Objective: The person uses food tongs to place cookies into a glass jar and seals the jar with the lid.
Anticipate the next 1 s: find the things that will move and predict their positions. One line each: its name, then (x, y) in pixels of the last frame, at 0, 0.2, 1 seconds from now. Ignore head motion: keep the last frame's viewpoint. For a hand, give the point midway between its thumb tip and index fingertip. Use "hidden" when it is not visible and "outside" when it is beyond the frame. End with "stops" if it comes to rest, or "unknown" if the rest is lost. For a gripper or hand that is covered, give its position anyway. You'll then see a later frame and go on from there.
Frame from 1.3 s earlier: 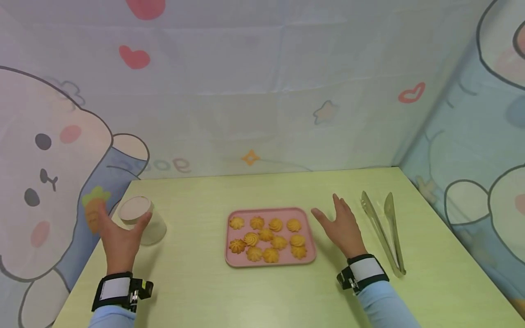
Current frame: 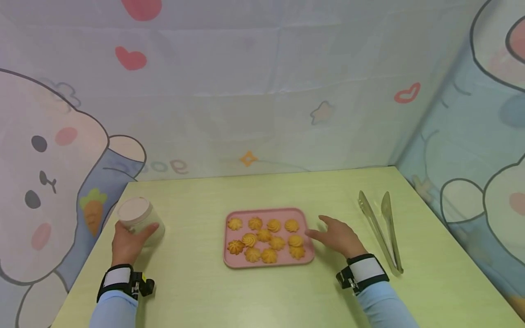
clear glass jar: (144, 225) (147, 224) (169, 224)
white round jar lid: (135, 210) (139, 210) (165, 205)
left hand: (157, 216) (160, 215) (182, 213)

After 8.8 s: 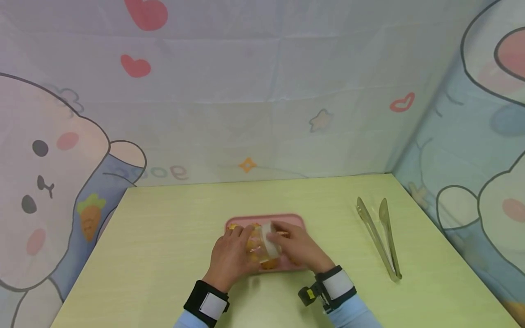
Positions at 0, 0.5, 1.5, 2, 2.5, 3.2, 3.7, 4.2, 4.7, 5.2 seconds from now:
clear glass jar: (255, 244) (255, 244) (255, 244) (255, 244) (255, 242) (250, 239) (242, 232) (226, 222) (215, 224) (209, 229)
white round jar lid: (271, 241) (271, 241) (272, 239) (276, 237) (305, 229) (341, 233) (343, 240) hidden hidden hidden
left hand: (265, 238) (265, 239) (265, 239) (264, 238) (262, 237) (258, 234) (249, 227) (236, 218) (226, 221) (220, 226)
right hand: (275, 223) (277, 218) (275, 224) (277, 222) (304, 216) (336, 224) (335, 232) (325, 221) (317, 220) (316, 222)

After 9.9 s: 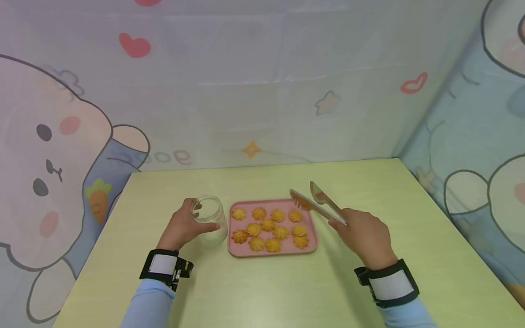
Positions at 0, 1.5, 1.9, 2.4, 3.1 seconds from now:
metal food tongs: (327, 210) (321, 231) (321, 229) (315, 219) (310, 224)
golden flower-shaped cookie: (299, 231) (297, 229) (296, 229) (289, 219) (289, 225)
right hand: (335, 218) (336, 239) (336, 237) (330, 228) (324, 232)

